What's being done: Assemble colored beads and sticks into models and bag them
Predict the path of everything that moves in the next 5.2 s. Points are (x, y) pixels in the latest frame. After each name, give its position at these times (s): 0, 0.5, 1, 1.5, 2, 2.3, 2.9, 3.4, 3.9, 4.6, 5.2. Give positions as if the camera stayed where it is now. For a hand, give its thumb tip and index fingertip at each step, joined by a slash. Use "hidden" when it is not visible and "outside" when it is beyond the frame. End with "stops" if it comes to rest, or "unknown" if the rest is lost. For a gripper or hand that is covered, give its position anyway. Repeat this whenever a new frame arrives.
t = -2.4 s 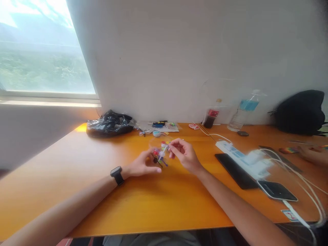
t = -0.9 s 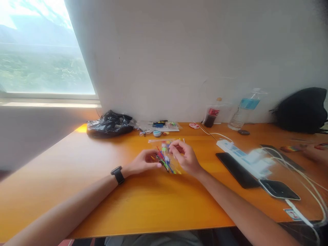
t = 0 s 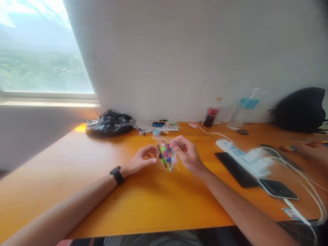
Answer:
clear plastic bag of colored models: (166, 155) (162, 164) (161, 170) (160, 170) (161, 171) (161, 168) (160, 169) (162, 165) (160, 169) (159, 173) (160, 172)
white bead-and-stick model: (174, 160) (170, 168) (167, 173) (166, 172) (167, 174) (167, 171) (165, 171) (168, 167) (166, 169) (165, 174) (165, 173)
left hand: (159, 159)/(161, 155) (159, 154)/(158, 158) (157, 150)/(157, 144) (157, 149)/(155, 144) (159, 151)/(157, 152) (157, 151)/(157, 150) (158, 152)/(157, 152) (157, 150)/(157, 152) (159, 153)/(159, 151) (160, 155)/(158, 158) (158, 154)/(154, 158)
right hand: (171, 146)/(171, 150) (169, 146)/(169, 145) (169, 146)/(168, 149) (169, 148)/(168, 145) (165, 151)/(165, 150) (168, 150)/(164, 148) (165, 152)/(164, 148) (168, 149)/(165, 148) (164, 153)/(161, 151) (162, 156)/(161, 158) (163, 154)/(161, 159)

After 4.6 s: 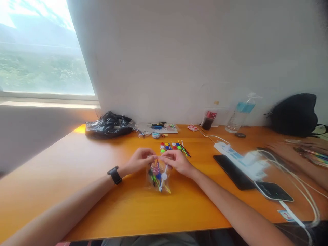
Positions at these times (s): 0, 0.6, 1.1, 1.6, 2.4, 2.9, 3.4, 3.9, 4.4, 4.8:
clear plastic bag of colored models: (158, 175) (159, 174) (176, 148) (190, 131) (185, 127) stops
white bead-and-stick model: (164, 176) (164, 175) (181, 153) hidden hidden hidden hidden hidden hidden hidden
left hand: (159, 157)/(157, 160) (157, 156)/(153, 160) (157, 153)/(153, 163) (158, 156)/(156, 159) (158, 158)/(157, 160) (157, 159)/(156, 160) (158, 164)/(164, 153) (160, 167)/(168, 155) (160, 166)/(165, 155) (160, 166)/(164, 156)
right hand: (161, 158)/(160, 160) (162, 157)/(160, 161) (180, 134)/(177, 135) (187, 122)/(186, 124) unknown

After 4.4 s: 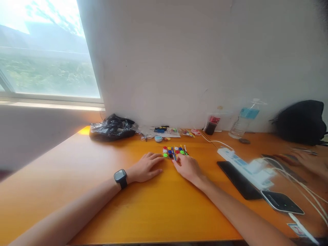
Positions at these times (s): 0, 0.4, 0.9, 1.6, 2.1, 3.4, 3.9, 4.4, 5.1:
blue stick: (173, 153) (173, 153) (169, 150) (161, 170) (161, 170) (158, 164) (158, 164) (158, 163) (162, 161)
blue round bead: (170, 152) (170, 152) (170, 152) hidden hidden (162, 177) stops
left hand: (162, 171)/(167, 160) (162, 171)/(167, 161) (159, 164)/(161, 149) (162, 173)/(161, 172) (161, 173)/(161, 172) (158, 164)/(154, 166) (158, 164)/(154, 166) (157, 164)/(149, 168) (160, 168)/(152, 169)
right hand: (175, 160)/(178, 163) (175, 159)/(177, 162) (174, 158)/(176, 162) (169, 160)/(166, 151) (169, 159)/(165, 150) (164, 181)/(158, 177) (165, 178)/(162, 178) (164, 177)/(163, 181) (167, 166)/(164, 160)

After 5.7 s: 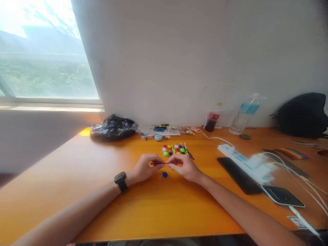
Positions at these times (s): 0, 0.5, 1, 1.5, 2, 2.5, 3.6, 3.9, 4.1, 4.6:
blue stick: (163, 163) (166, 173) (166, 172) (166, 173) (165, 174) (165, 173) (164, 175) stops
left hand: (165, 165)/(165, 165) (168, 174)/(166, 174) (166, 175)/(167, 175) (167, 176)/(166, 176) (167, 176)/(164, 177) (166, 177)/(164, 178) (165, 162)/(168, 160) (161, 155)/(165, 155) (161, 156)/(165, 157) (163, 157)/(165, 158)
right hand: (168, 165)/(168, 164) (168, 174)/(168, 173) (167, 173)/(169, 174) (167, 174)/(169, 175) (166, 175)/(169, 175) (166, 172)/(170, 173) (182, 159)/(176, 165) stops

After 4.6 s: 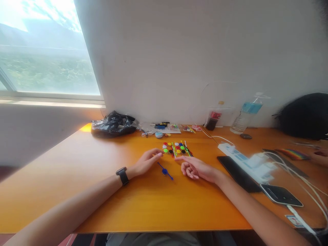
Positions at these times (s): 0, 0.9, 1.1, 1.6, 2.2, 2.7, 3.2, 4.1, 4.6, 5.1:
green round bead: (166, 150) (166, 150) (166, 150) (166, 150) (166, 150) (166, 150) (166, 151) (163, 152) (162, 152) (161, 156)
yellow-green stick: (175, 150) (175, 150) (175, 150) (175, 150) (175, 150) (175, 150) (175, 150) (175, 152) (176, 156) (177, 159)
left hand: (163, 153)/(165, 155) (163, 153)/(164, 155) (163, 155)/(165, 156) (164, 158)/(169, 157) (160, 151)/(163, 154) (161, 157)/(168, 150) (162, 155)/(170, 151) (164, 159)/(171, 153) (161, 155)/(165, 153) (162, 157)/(163, 156)
right hand: (181, 157)/(175, 161) (181, 158)/(174, 160) (181, 158)/(175, 160) (181, 158)/(174, 161) (180, 159)/(185, 174) (179, 163)/(176, 159) (182, 160)/(175, 156) (180, 162)/(178, 162) (180, 162)/(176, 159) (180, 162)/(178, 162)

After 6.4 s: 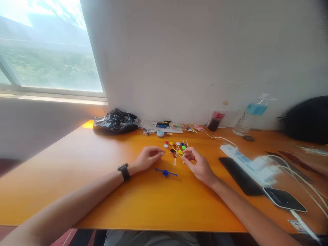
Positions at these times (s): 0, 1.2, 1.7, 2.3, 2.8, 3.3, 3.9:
yellow-green stick: (180, 155) (167, 158) (168, 158) (169, 158) (169, 158) (166, 159) (166, 159)
left hand: (165, 154)/(165, 155) (167, 158)/(167, 159) stops
right hand: (182, 157)/(183, 156) (166, 159)/(166, 159) (167, 159)/(168, 162) (168, 158)/(168, 158) (167, 158)/(167, 157) (167, 160)/(167, 162) (167, 160)/(167, 162)

